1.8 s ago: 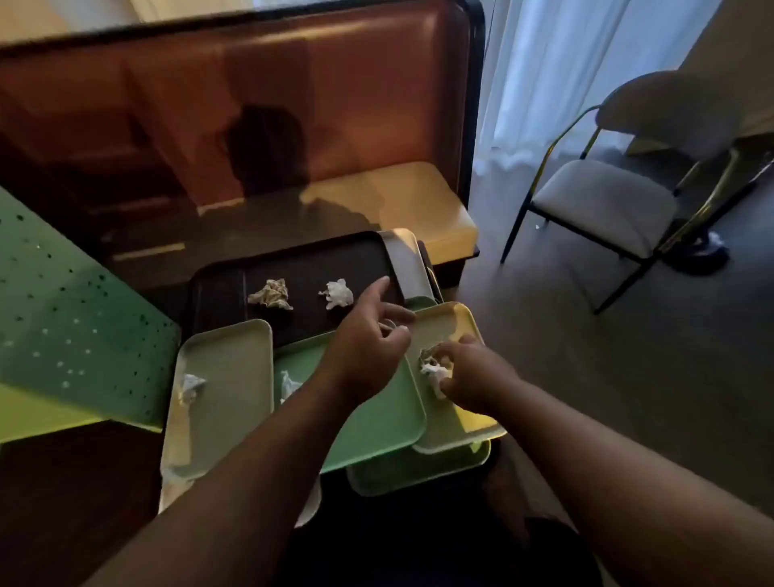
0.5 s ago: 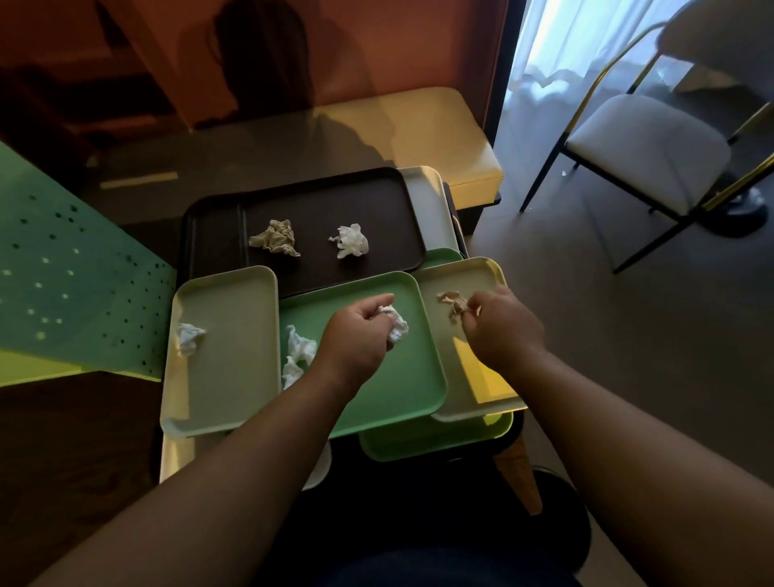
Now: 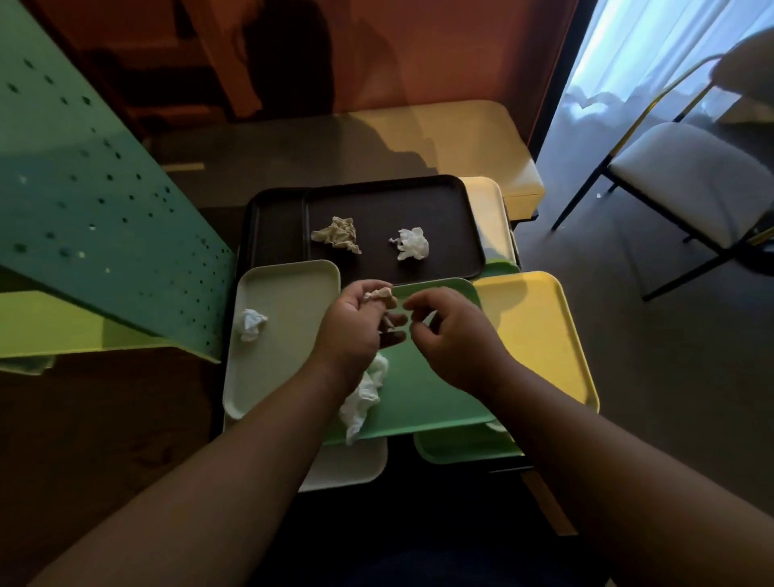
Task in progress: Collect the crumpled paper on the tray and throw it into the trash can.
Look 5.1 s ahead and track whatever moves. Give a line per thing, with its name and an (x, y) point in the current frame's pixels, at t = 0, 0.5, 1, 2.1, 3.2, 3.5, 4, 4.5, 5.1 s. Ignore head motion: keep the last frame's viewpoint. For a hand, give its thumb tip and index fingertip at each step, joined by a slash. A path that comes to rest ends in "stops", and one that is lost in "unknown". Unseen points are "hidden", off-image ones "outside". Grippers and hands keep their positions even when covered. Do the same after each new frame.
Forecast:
small white crumpled paper: (377, 295) (287, 326) (290, 329) hidden hidden hidden hidden hidden hidden
small brown paper scrap: (388, 301) (303, 324) (304, 326) hidden hidden hidden hidden hidden hidden
large white crumpled tissue: (363, 396) (350, 377) (357, 319) (207, 331) (242, 279) (252, 259) (298, 244) (332, 234) (724, 410)
small white paper ball: (252, 324) (252, 324) (252, 324) (279, 314) (268, 265) (274, 253) (310, 252) hidden hidden
brown crumpled paper: (337, 234) (337, 234) (337, 234) (337, 234) (333, 230) (350, 242) (345, 285) (378, 289) hidden
white crumpled paper wad: (411, 244) (411, 244) (411, 244) (411, 244) (411, 244) (411, 244) (402, 237) (389, 251) (692, 361)
left hand: (380, 298)/(392, 289) (314, 332)/(308, 324) (320, 327)/(313, 324) (233, 326)/(244, 318) (267, 277)/(274, 269) (290, 253)/(283, 257) (318, 260)/(318, 247) (369, 256)/(367, 229) (673, 360)/(680, 336)
right hand: (412, 321)/(405, 302) (358, 378)/(373, 346) (379, 314)/(384, 316) (249, 345)/(243, 353) (302, 251)/(302, 240) (345, 242)/(345, 235) (391, 237)/(391, 218) (388, 253)/(383, 252) (715, 382)/(717, 380)

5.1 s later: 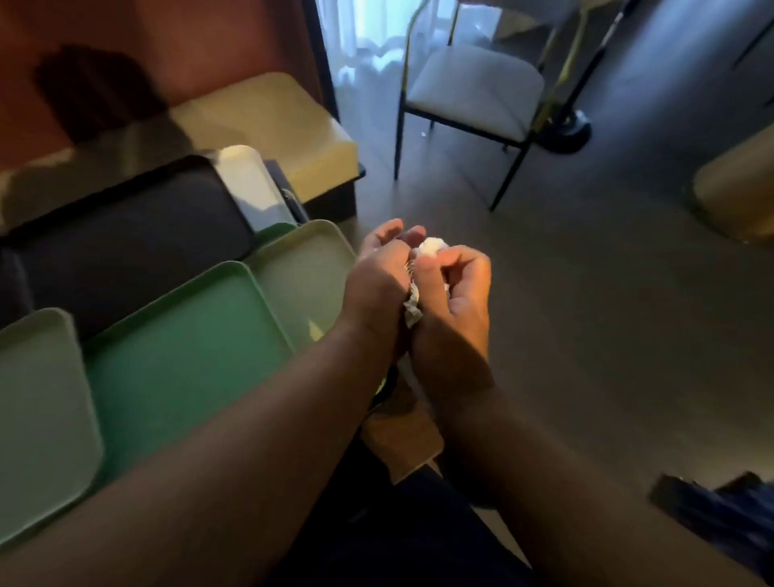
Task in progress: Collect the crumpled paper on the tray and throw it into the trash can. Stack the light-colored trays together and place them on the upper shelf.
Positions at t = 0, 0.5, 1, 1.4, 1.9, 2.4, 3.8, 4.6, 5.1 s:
large white crumpled tissue: (418, 284) (583, 388) (532, 448) hidden hidden hidden hidden hidden hidden
small beige tray: (305, 284) (305, 284) (305, 284) (305, 284) (305, 284) (316, 307) (47, 422) (139, 409) (148, 372)
small beige tray: (42, 418) (42, 418) (42, 418) (42, 418) (42, 418) (42, 418) hidden hidden (176, 441)
left hand: (403, 255)/(406, 229) (591, 382)/(592, 403) (525, 430)/(524, 426) (525, 404)/(520, 388) (404, 261)/(402, 248) (231, 345)/(232, 315) outside outside outside/(16, 435)
right hand: (421, 260)/(423, 257) (574, 386)/(560, 396) (555, 427)/(548, 448) (561, 411)/(540, 427) (410, 255)/(392, 260) (329, 281)/(341, 241) (69, 401)/(77, 405) (94, 343)/(109, 364) (186, 318)/(195, 318)

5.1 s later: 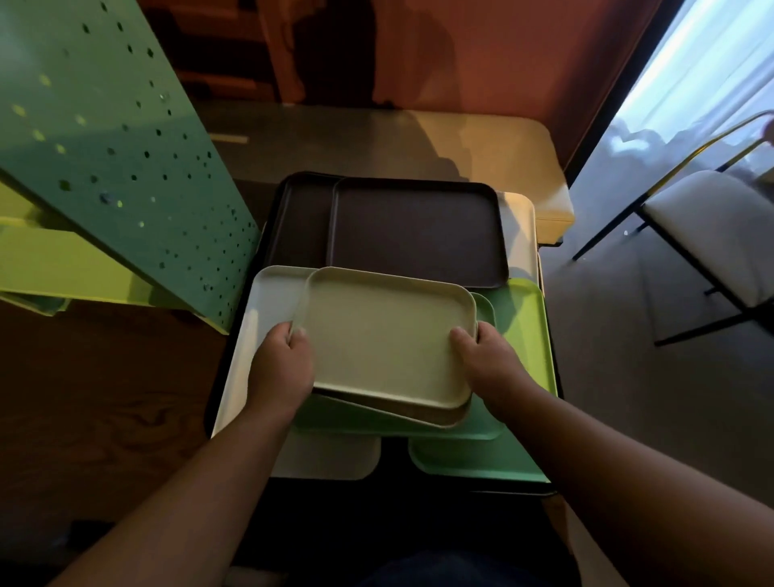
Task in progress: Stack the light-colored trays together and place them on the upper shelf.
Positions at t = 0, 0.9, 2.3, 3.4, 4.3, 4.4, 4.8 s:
small beige tray: (385, 338) (388, 358) (410, 232) (464, 339) (471, 365) stops
green tray: (405, 405) (391, 365) (418, 225) (479, 349) (483, 369) (483, 369) (483, 363)
dark brown tray: (417, 234) (417, 234) (417, 283) hidden hidden hidden hidden
green tray: (508, 405) (508, 405) (508, 405) (508, 405) (509, 453) (508, 454) (501, 391)
left hand: (297, 326)/(309, 333) (312, 352)/(279, 328) (346, 224)/(355, 213) (437, 324)/(425, 316) (436, 344)/(407, 341) (440, 347)/(408, 342) (442, 337)/(404, 325)
right hand: (453, 327)/(451, 328) (460, 351)/(499, 327) (475, 219)/(499, 214) (544, 333)/(528, 344) (552, 361)/(538, 369) (553, 362)/(539, 370) (538, 358)/(543, 349)

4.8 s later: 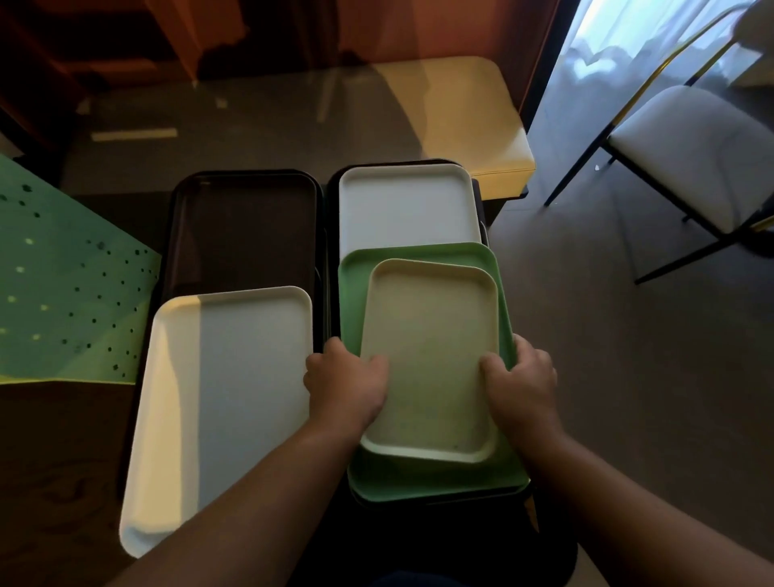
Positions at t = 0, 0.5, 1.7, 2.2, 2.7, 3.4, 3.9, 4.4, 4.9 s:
small beige tray: (429, 357) (415, 240) (437, 249) (437, 301) (403, 277) (220, 432) (221, 431) (216, 434) (260, 396)
green tray: (429, 369) (414, 254) (434, 217) (438, 264) (401, 225) (216, 423) (220, 422) (214, 422) (258, 389)
dark brown tray: hidden hidden hidden (439, 233) (392, 83) hidden hidden hidden hidden
green tray: (434, 427) (423, 362) (435, 98) (437, 213) (409, 79) hidden hidden hidden hidden
white tray: (408, 208) (408, 208) (435, 72) (441, 204) (385, 61) hidden hidden hidden hidden
white tray: (220, 405) (220, 405) (220, 405) (220, 405) (220, 405) hidden hidden hidden (202, 538)
left hand: (375, 353)/(336, 341) (367, 238)/(336, 240) (356, 272)/(341, 250) (373, 306)/(330, 249) (328, 281)/(312, 261) (154, 405)/(157, 407) (145, 411)/(159, 401) (127, 408)/(137, 388) (193, 357)/(195, 350)
right hand: (488, 357)/(496, 341) (467, 233)/(473, 236) (487, 270)/(507, 218) (483, 296)/(497, 269) (478, 277)/(466, 233) (274, 376)/(287, 363) (280, 379)/(291, 369) (277, 374)/(295, 350) (308, 352)/(326, 342)

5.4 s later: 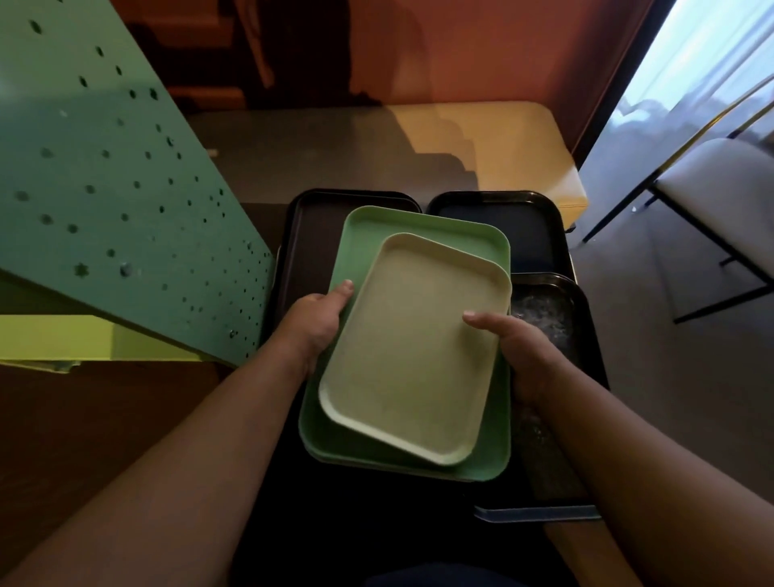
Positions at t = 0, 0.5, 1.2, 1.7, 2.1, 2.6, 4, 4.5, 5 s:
small beige tray: (417, 346) (434, 341) (423, 338) (428, 333) (511, 384) (622, 361) (588, 387) (697, 203) hidden
green tray: (411, 341) (422, 335) (411, 332) (412, 318) (494, 367) (610, 314) (580, 324) (691, 207) hidden
dark brown tray: hidden hidden hidden hidden hidden hidden (583, 283) (646, 386) hidden
green tray: hidden hidden hidden hidden hidden hidden (582, 272) (737, 147) hidden
white tray: hidden hidden hidden hidden hidden hidden (583, 263) (732, 148) hidden
white tray: (381, 467) (400, 459) (386, 453) (384, 472) (485, 360) (678, 147) (600, 259) (764, 136) hidden
dark brown tray: (329, 248) (329, 256) (323, 257) (310, 237) (400, 173) (641, 101) (583, 242) (681, 122) hidden
left hand: (351, 280)/(355, 310) (308, 307)/(284, 295) (276, 316)/(270, 300) (278, 325)/(278, 306) (432, 348)/(394, 336) (541, 369)/(470, 298) (520, 392)/(459, 312) (569, 95)/(546, 176) unknown
right hand: (462, 318)/(458, 315) (481, 322)/(465, 319) (470, 318)/(454, 317) (488, 298)/(482, 285) (577, 324)/(549, 290) (737, 291)/(684, 258) (645, 371)/(651, 322) outside/(702, 137) unknown

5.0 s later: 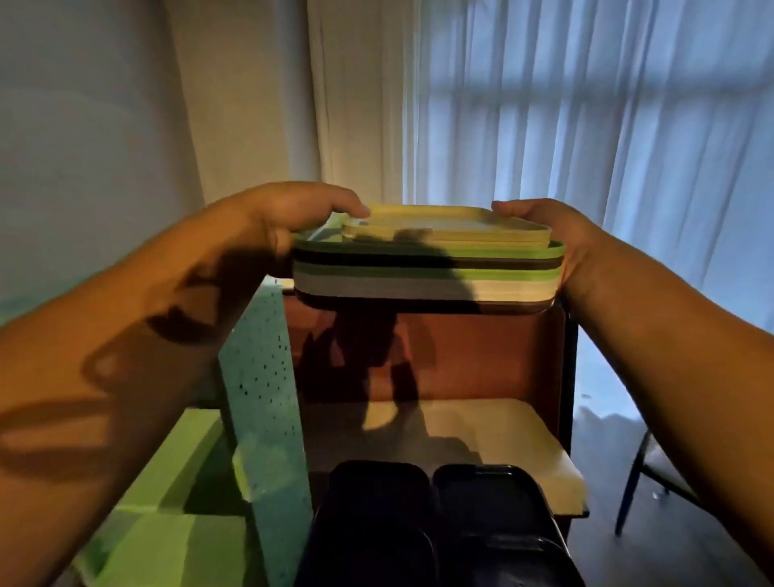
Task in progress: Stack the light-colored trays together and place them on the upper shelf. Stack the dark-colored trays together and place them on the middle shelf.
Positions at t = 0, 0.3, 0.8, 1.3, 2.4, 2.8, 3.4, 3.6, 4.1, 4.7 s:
small beige tray: (441, 224) (228, 149) (123, 243) (162, 315) (164, 321) hidden hidden hidden hidden hidden
small beige tray: (441, 238) (203, 157) (102, 262) (142, 342) (147, 363) hidden hidden hidden hidden hidden
green tray: (428, 249) (184, 167) (90, 270) (135, 347) (148, 375) hidden hidden hidden hidden hidden
dark brown tray: (428, 261) (183, 181) (88, 281) (132, 357) (147, 382) hidden hidden hidden hidden hidden
green tray: (428, 274) (181, 193) (87, 291) (130, 364) (145, 388) hidden hidden hidden hidden hidden
white tray: (428, 284) (178, 205) (82, 299) (126, 372) (140, 393) hidden hidden hidden hidden hidden
white tray: (428, 294) (176, 216) (80, 308) (124, 380) (139, 399) hidden hidden hidden hidden hidden
dark brown tray: (428, 305) (172, 230) (75, 318) (119, 388) (134, 405) hidden hidden hidden hidden hidden
scuffed black tray: (514, 565) (514, 565) (514, 565) (514, 565) (514, 565) outside outside outside (504, 565) (515, 565)
black tray: (490, 502) (490, 502) (490, 502) (490, 502) (490, 502) (490, 502) (490, 502) (490, 502) (490, 502) outside
left hand: (368, 227)/(360, 252) (174, 172)/(168, 203) unknown
right hand: (486, 207)/(480, 229) (314, 154)/(303, 176) (179, 234)/(203, 242) (207, 306)/(223, 307) (427, 306)/(416, 304) (545, 567)/(560, 573) outside outside (557, 565)/(560, 545) (575, 549)/(579, 560)

